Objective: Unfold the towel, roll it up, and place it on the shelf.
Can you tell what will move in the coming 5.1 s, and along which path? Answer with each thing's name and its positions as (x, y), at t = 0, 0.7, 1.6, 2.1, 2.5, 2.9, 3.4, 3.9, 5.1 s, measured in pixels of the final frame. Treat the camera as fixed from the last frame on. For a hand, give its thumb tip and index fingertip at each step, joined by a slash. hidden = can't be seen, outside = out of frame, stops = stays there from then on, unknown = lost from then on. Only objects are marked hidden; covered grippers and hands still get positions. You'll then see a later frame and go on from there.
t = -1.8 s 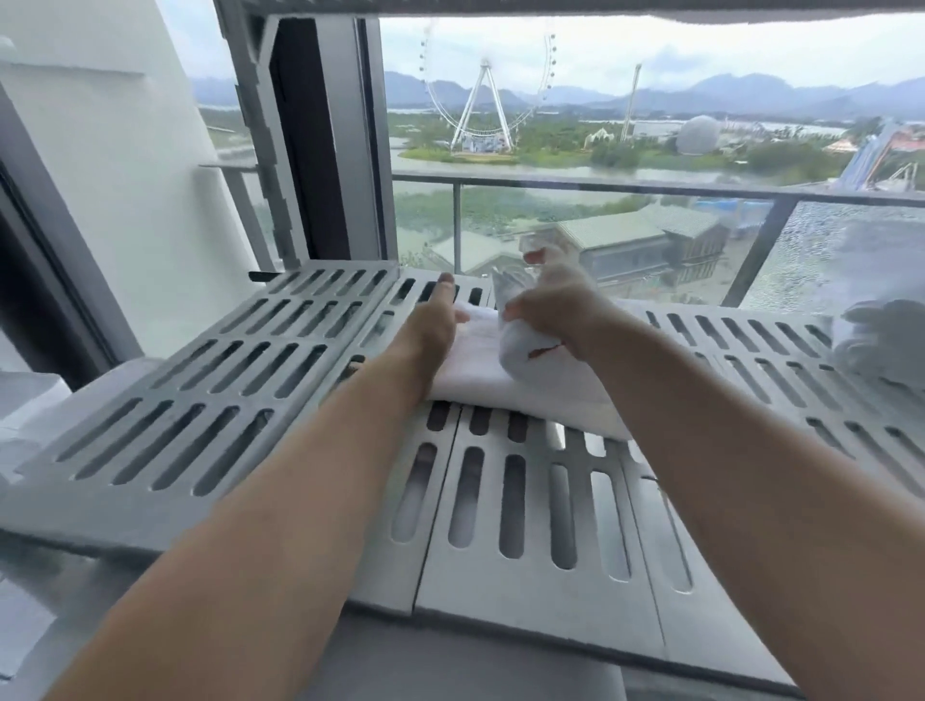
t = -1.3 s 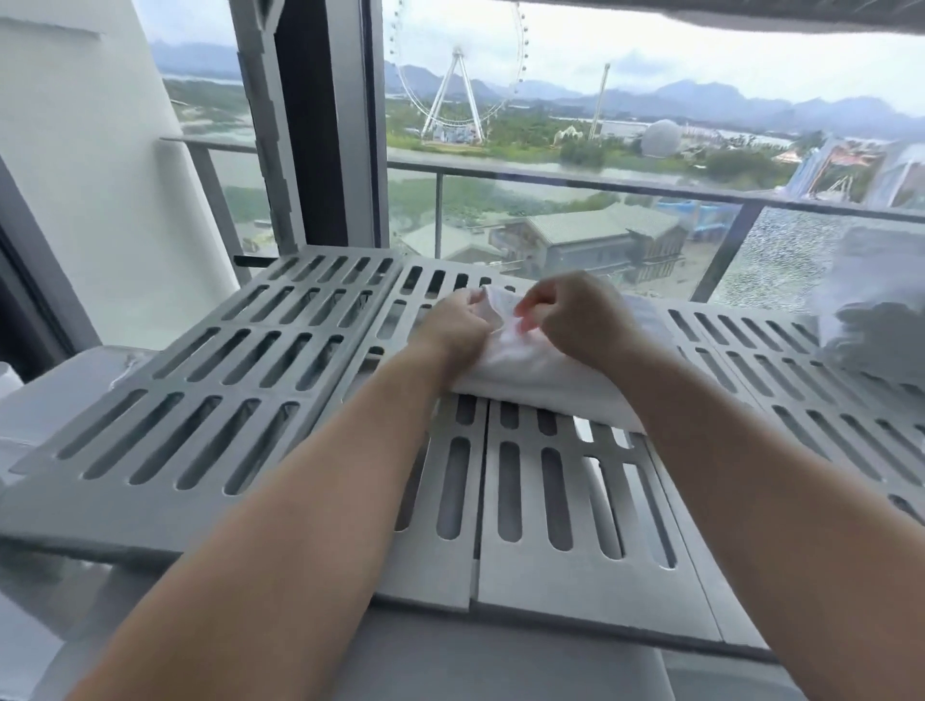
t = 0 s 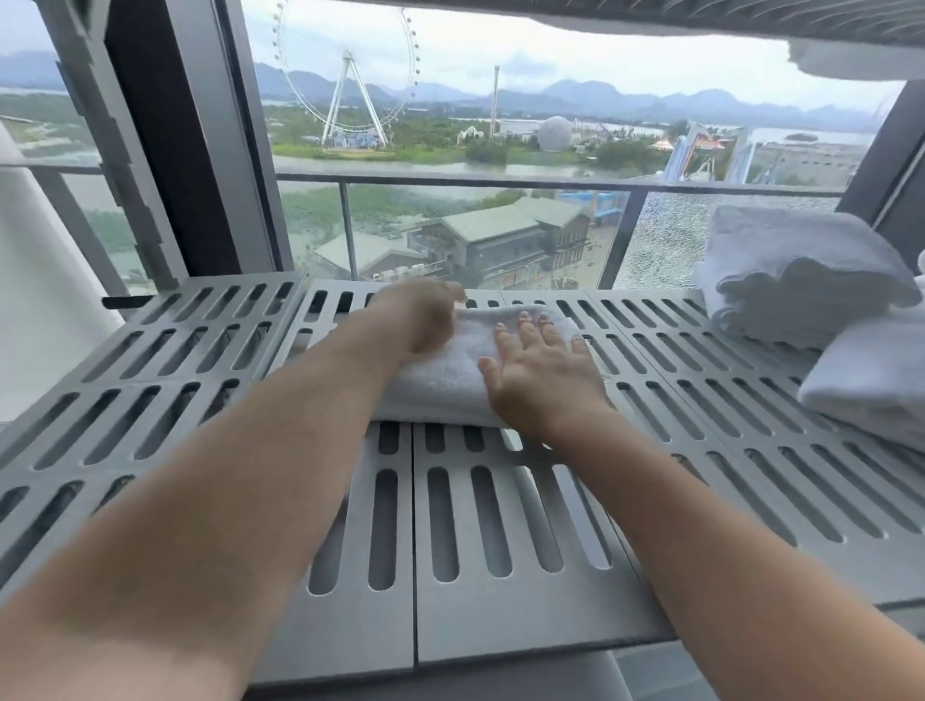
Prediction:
white folded towel: (462, 369) (559, 397) (778, 301) outside outside (838, 217) (836, 214) (832, 211) (829, 209)
white terry towel: (874, 379) (874, 379) (874, 379) (874, 379) (874, 379) (874, 379) (874, 379) (874, 379) outside
left hand: (436, 306)/(456, 296) (498, 333)/(474, 318) (737, 290)/(739, 228) (902, 182)/(916, 149) (921, 157)/outside (810, 214)/(798, 199) (802, 210)/(803, 189) (806, 200)/(797, 193) (879, 318)/(884, 344)
right hand: (487, 354)/(503, 316) (627, 342)/(680, 356) (840, 309)/(852, 252) outside outside (896, 228)/(882, 229) (890, 210)/(870, 234) (882, 202)/(857, 232) outside

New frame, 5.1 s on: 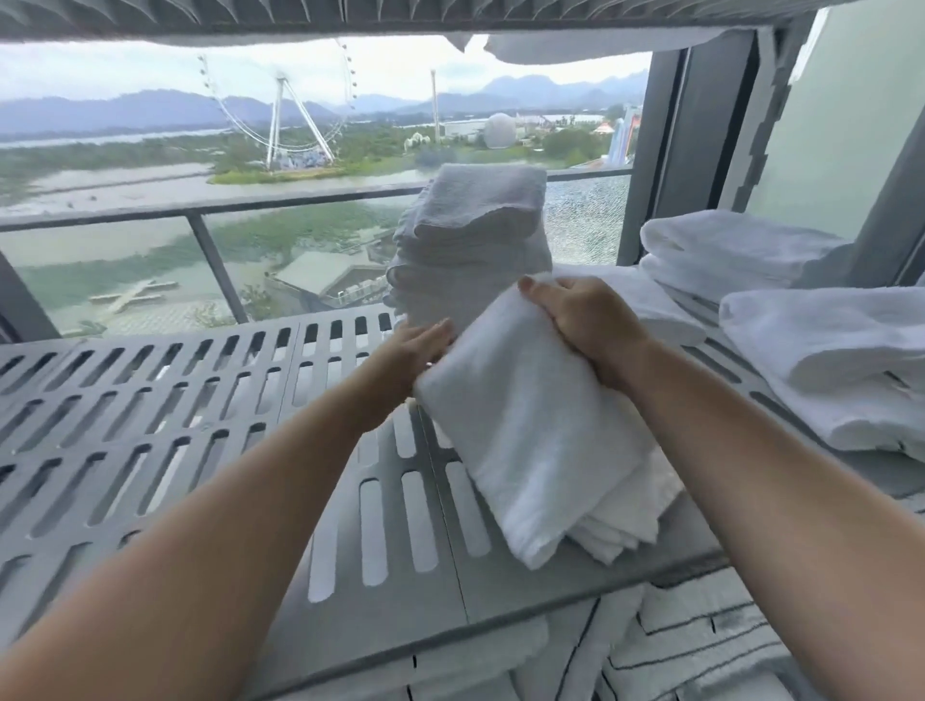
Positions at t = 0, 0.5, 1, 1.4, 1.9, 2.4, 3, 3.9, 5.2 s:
white terry towel: (535, 419) (346, 427) (145, 435) (135, 489) (179, 479) (35, 373) (72, 436) (30, 614) (186, 515)

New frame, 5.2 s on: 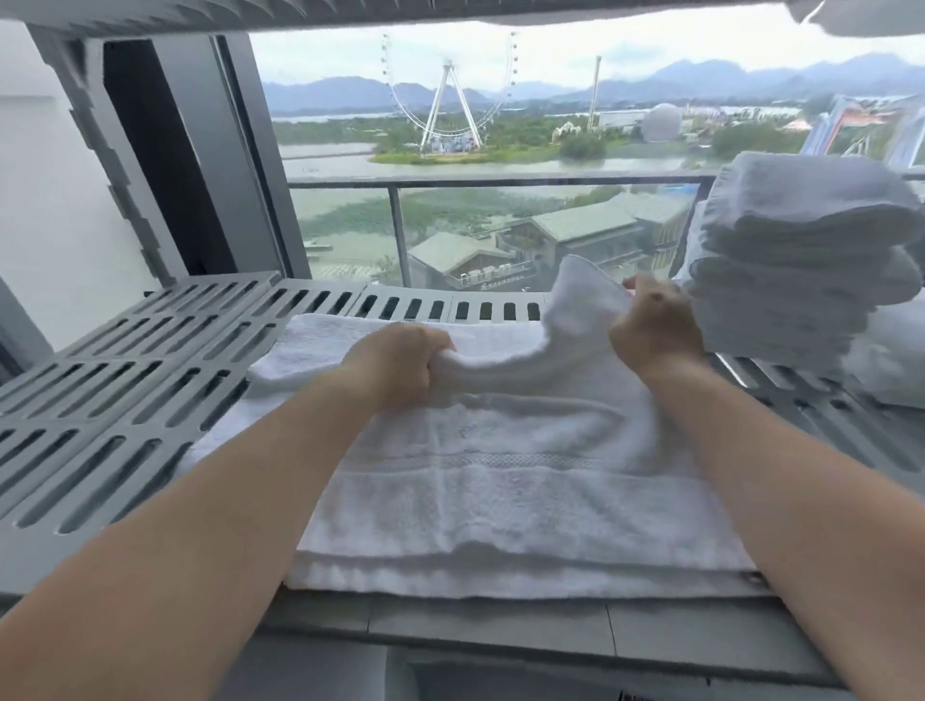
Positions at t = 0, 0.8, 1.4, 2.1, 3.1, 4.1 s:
white terry towel: (491, 455) (506, 456) (496, 451) (497, 453) (487, 456) (475, 446)
left hand: (430, 371)/(450, 361) (410, 371)/(397, 379) (352, 368)/(391, 361) (325, 378)/(350, 397) (417, 356)/(412, 358) (386, 373)/(339, 352)
right hand: (635, 321)/(631, 290) (614, 331)/(605, 318) (686, 386)/(671, 382) (695, 385)/(678, 397) (563, 368)/(578, 386) (591, 406)/(621, 381)

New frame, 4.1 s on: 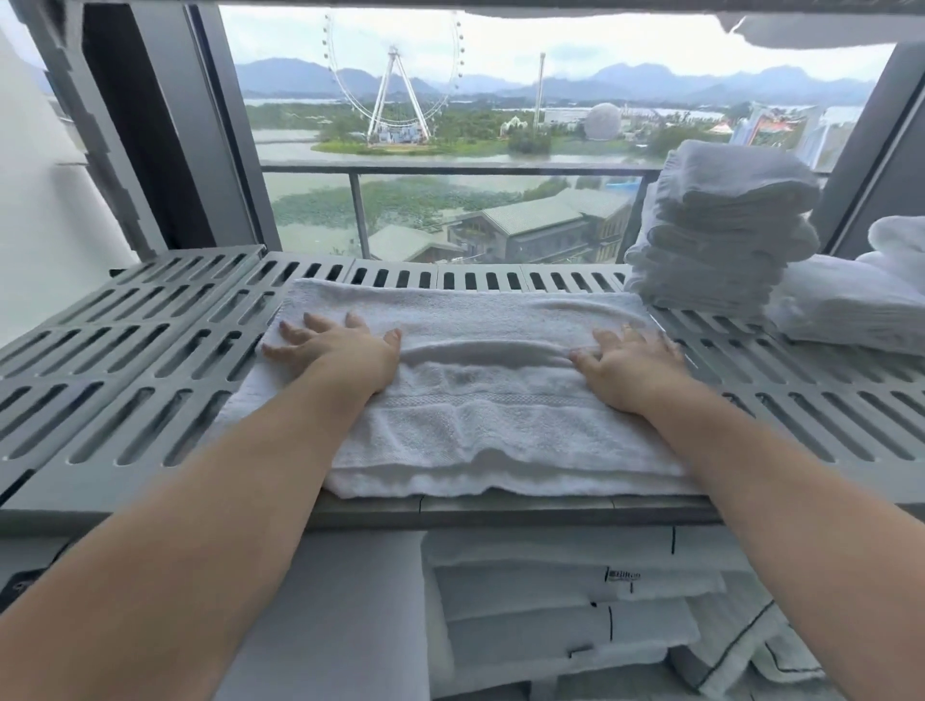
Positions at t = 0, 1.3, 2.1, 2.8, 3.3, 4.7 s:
white terry towel: (477, 390) (492, 405) (467, 346) (473, 332) (487, 337) (476, 335)
left hand: (395, 327)/(346, 313) (301, 481)/(346, 463) (259, 308)/(286, 326) (327, 278)/(342, 289) (420, 282)/(437, 276) (495, 283)/(492, 286)
right hand: (577, 349)/(598, 330) (697, 471)/(649, 438) (649, 300)/(629, 294) (593, 297)/(584, 295) (582, 288)/(576, 282) (611, 315)/(637, 319)

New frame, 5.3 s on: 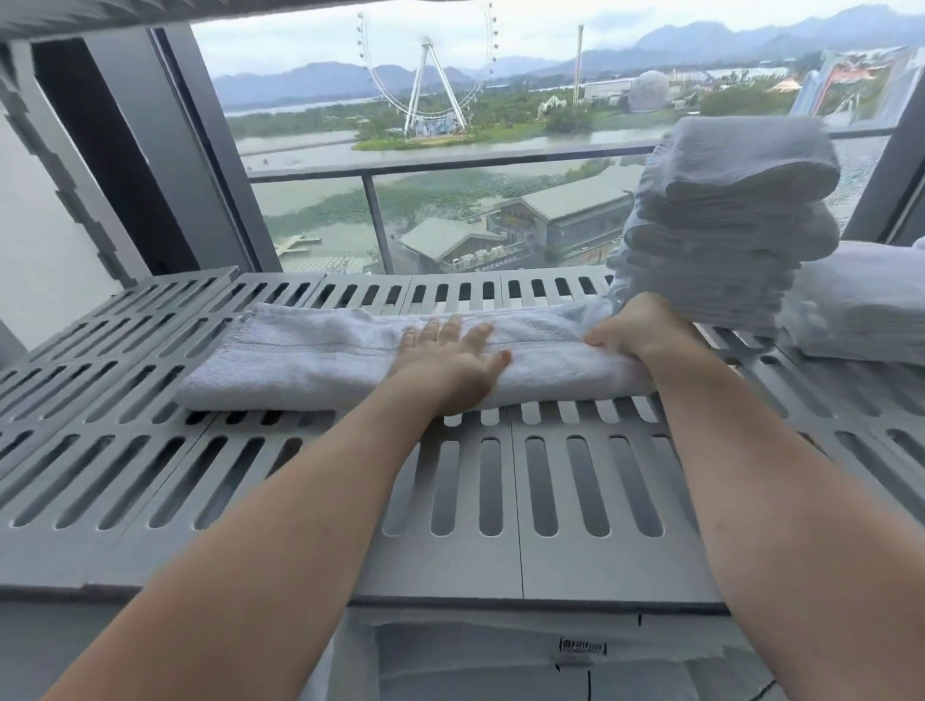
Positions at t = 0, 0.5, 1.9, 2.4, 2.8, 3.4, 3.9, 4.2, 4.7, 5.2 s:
white terry towel: (426, 354) (436, 353) (298, 359) (282, 364) (329, 349) (347, 349) (338, 377) (390, 438) (465, 504) (497, 541)
left hand: (505, 349)/(486, 319) (501, 348)/(479, 320) (230, 313)/(259, 325) (225, 320)/(260, 309) (205, 268)/(233, 256) (301, 308)/(328, 308) (334, 320)/(325, 336) (393, 360)/(420, 356) (451, 409)/(413, 409) (532, 460)/(478, 448)
right hand: (592, 333)/(616, 339) (572, 300)/(590, 304) (269, 294)/(281, 300) (246, 325)/(211, 331) (226, 356)/(269, 323) (281, 361)/(280, 359) (333, 368)/(323, 382) (421, 370)/(405, 368) (522, 448)/(531, 425) (569, 462)/(594, 386)

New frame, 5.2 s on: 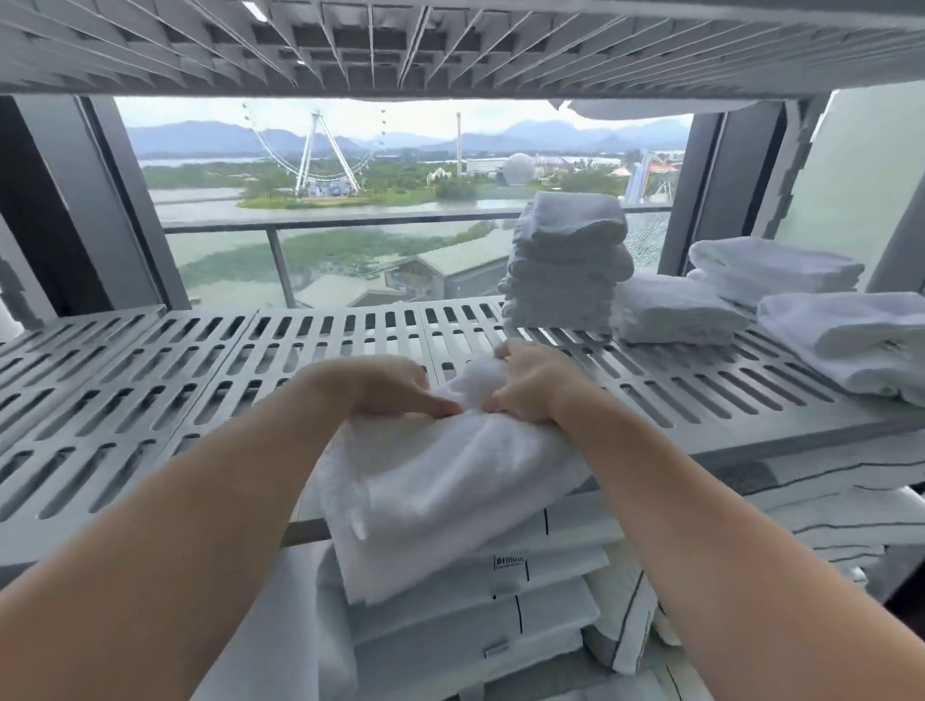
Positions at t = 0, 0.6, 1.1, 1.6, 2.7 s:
white terry towel: (441, 477) (568, 375) (746, 278) (750, 238) (684, 293)
left hand: (462, 408)/(420, 416) (568, 321)/(550, 311) (722, 238)/(690, 234) (729, 212)/(696, 214) (694, 273)/(675, 269)
right hand: (486, 408)/(498, 361) (622, 310)/(651, 301) (780, 280)/(762, 281) (780, 240)/(795, 226) (712, 269)/(709, 278)

